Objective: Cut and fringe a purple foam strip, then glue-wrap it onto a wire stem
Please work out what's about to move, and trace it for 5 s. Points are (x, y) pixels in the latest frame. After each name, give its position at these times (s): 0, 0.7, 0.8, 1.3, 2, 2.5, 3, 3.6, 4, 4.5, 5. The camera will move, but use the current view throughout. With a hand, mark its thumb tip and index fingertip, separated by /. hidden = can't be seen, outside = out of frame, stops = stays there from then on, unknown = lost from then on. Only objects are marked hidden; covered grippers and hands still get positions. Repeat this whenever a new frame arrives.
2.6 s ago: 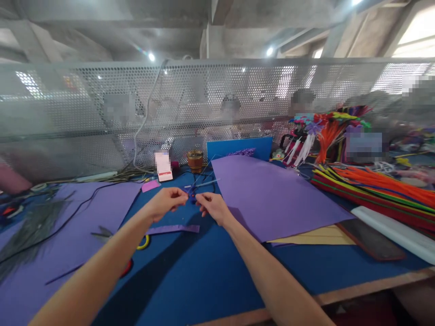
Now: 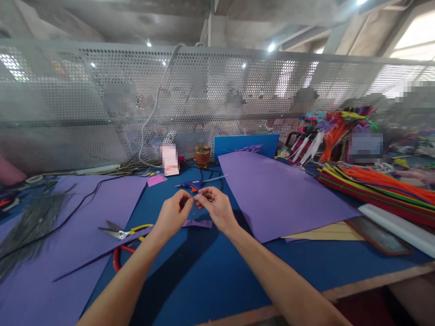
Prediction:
pair of thin silver wire stems: (182, 206) (167, 187) (168, 187) (168, 189) (168, 188) (162, 197) (158, 198) (158, 199) (161, 204) (165, 202) (165, 201)
left hand: (193, 198)/(191, 203) (191, 178)/(185, 185) (192, 178)/(187, 185) (190, 177)/(187, 183) (191, 177)/(188, 183) (191, 179)/(188, 183) (190, 179)/(189, 184) (193, 180)/(192, 186) (195, 182)/(193, 187) (195, 187)/(190, 190) (196, 186)/(191, 191)
right hand: (197, 195)/(199, 193) (194, 175)/(194, 175) (194, 176)/(194, 177) (195, 174)/(197, 174) (196, 172)/(200, 172) (195, 173)/(199, 174) (195, 177)/(199, 174) (197, 177)/(200, 175) (197, 177)/(200, 175) (195, 181)/(198, 179) (196, 182)/(198, 180)

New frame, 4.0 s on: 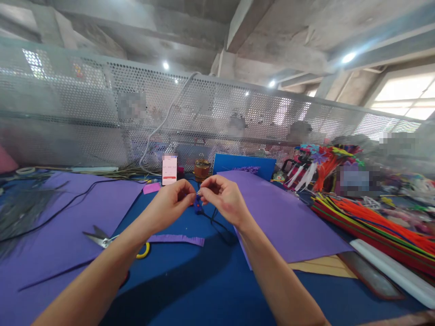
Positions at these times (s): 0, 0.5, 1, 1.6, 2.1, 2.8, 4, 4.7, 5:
pair of thin silver wire stems: (160, 213) (165, 211) (165, 210) (166, 209) (166, 216) (157, 211) (157, 204) (169, 213) (164, 215)
left hand: (198, 195)/(195, 200) (197, 199)/(192, 203) (197, 199)/(192, 203) (198, 198)/(192, 205) (199, 206)/(192, 213) (193, 196)/(193, 202) (195, 195)/(193, 202) (199, 203)/(194, 208) (201, 207)/(197, 212)
right hand: (200, 191)/(203, 188) (197, 194)/(200, 192) (198, 195)/(200, 193) (201, 201)/(199, 190) (203, 209)/(203, 209) (201, 190)/(205, 195) (198, 192)/(202, 197) (206, 204)/(202, 195) (206, 208)/(203, 195)

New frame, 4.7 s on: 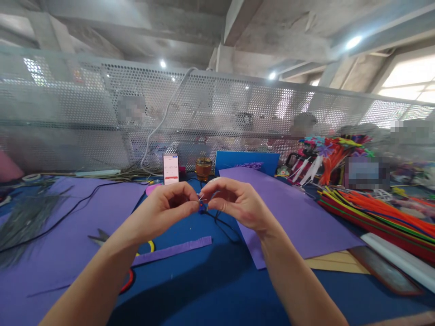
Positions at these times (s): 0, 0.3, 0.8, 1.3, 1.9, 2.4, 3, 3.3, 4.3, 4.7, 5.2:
pair of thin silver wire stems: (169, 216) (164, 219) (169, 221) (153, 219) (177, 255) (161, 217) (187, 230) (179, 259) (184, 221) (188, 218) (204, 236)
left hand: (199, 204)/(195, 209) (202, 208)/(198, 213) (204, 208)/(200, 214) (201, 198)/(199, 207) (206, 216)/(197, 219) (200, 204)/(197, 210) (201, 209)/(194, 216) (209, 217)/(198, 222) (206, 201)/(202, 208) (208, 196)/(203, 201) (212, 200)/(206, 204)
right hand: (207, 205)/(202, 196) (207, 209)/(204, 196) (207, 205)/(208, 205) (202, 195)/(208, 201) (209, 209)/(207, 214) (207, 200)/(211, 208) (214, 203)/(207, 195) (213, 214)/(214, 215) (209, 191)/(207, 196) (206, 190)/(207, 193) (212, 186)/(211, 187)

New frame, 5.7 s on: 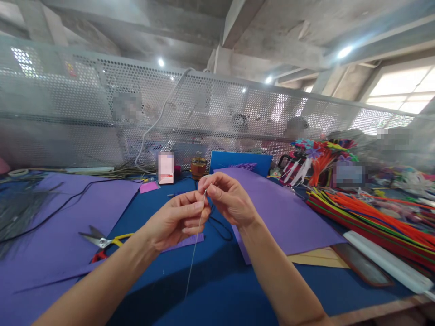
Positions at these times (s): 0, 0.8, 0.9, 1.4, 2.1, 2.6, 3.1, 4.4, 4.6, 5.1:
pair of thin silver wire stems: (196, 240) (176, 215) (171, 213) (190, 229) (181, 219) (183, 254) (175, 257) (169, 266) (171, 254) (173, 252)
left hand: (207, 206)/(204, 207) (204, 203)/(202, 205) (201, 202)/(201, 205) (204, 202)/(199, 209) (206, 197)/(199, 202) (187, 195)/(183, 199) (185, 213)/(181, 218) (188, 217)/(183, 220) (187, 213)/(183, 216) (180, 214)/(176, 219)
right hand: (209, 189)/(207, 191) (207, 188)/(214, 190) (207, 186)/(212, 188) (208, 182)/(205, 191) (203, 178)/(202, 188) (183, 188)/(186, 189) (182, 196)/(187, 199) (191, 197)/(194, 198) (188, 194)/(193, 195) (175, 198)/(180, 200)

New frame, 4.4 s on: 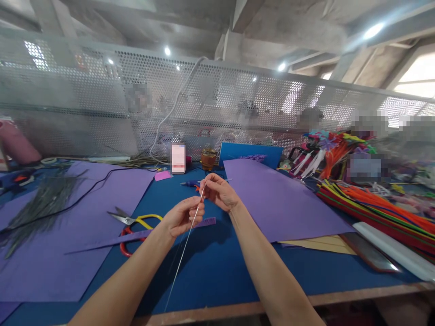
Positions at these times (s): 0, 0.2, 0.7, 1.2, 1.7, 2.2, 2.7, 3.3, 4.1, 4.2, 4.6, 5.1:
pair of thin silver wire stems: (188, 239) (189, 229) (188, 230) (187, 230) (186, 235) (187, 231) (189, 233) (191, 229) (187, 226) (186, 227) (186, 229) (186, 221)
left hand: (202, 199)/(198, 201) (201, 196)/(198, 198) (193, 198)/(190, 202) (190, 194)/(187, 199) (191, 196)/(193, 194) (193, 200)/(190, 204) (192, 195)/(191, 198) (194, 194)/(192, 198) (192, 195)/(189, 198) (190, 195)/(191, 195) (192, 197)/(195, 195) (191, 203)/(190, 206)
right hand: (205, 181)/(207, 183) (203, 178)/(206, 180) (188, 184)/(193, 186) (190, 177)/(190, 182) (192, 178)/(194, 181) (190, 183)/(193, 184) (192, 176)/(190, 180) (190, 182)/(194, 182) (191, 181)/(191, 182) (193, 181)/(192, 180) (193, 178)/(197, 180) (189, 185)/(195, 185)

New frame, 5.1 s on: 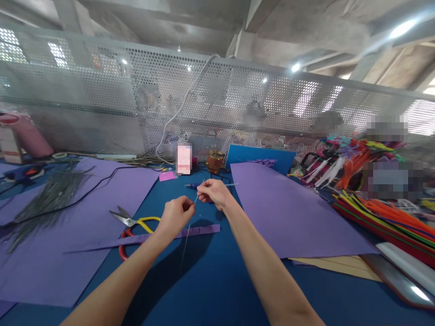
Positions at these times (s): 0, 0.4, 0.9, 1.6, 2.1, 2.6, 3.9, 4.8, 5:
pair of thin silver wire stems: (189, 226) (184, 230) (195, 228) (189, 225) (189, 218) (181, 217) (186, 216) (180, 211) (185, 214)
left hand: (195, 207)/(194, 211) (195, 201)/(191, 203) (201, 204)/(196, 210) (194, 199)/(193, 200) (197, 203)/(194, 206) (188, 199)/(188, 200) (192, 198)/(190, 201) (187, 198)/(184, 200) (190, 201)/(188, 202)
right hand: (194, 188)/(200, 188) (201, 177)/(203, 179) (199, 180)/(204, 183) (194, 186)/(194, 188) (193, 187)/(198, 189) (194, 187)/(197, 188) (189, 187)/(190, 188) (193, 181)/(193, 181) (194, 183)/(198, 184)

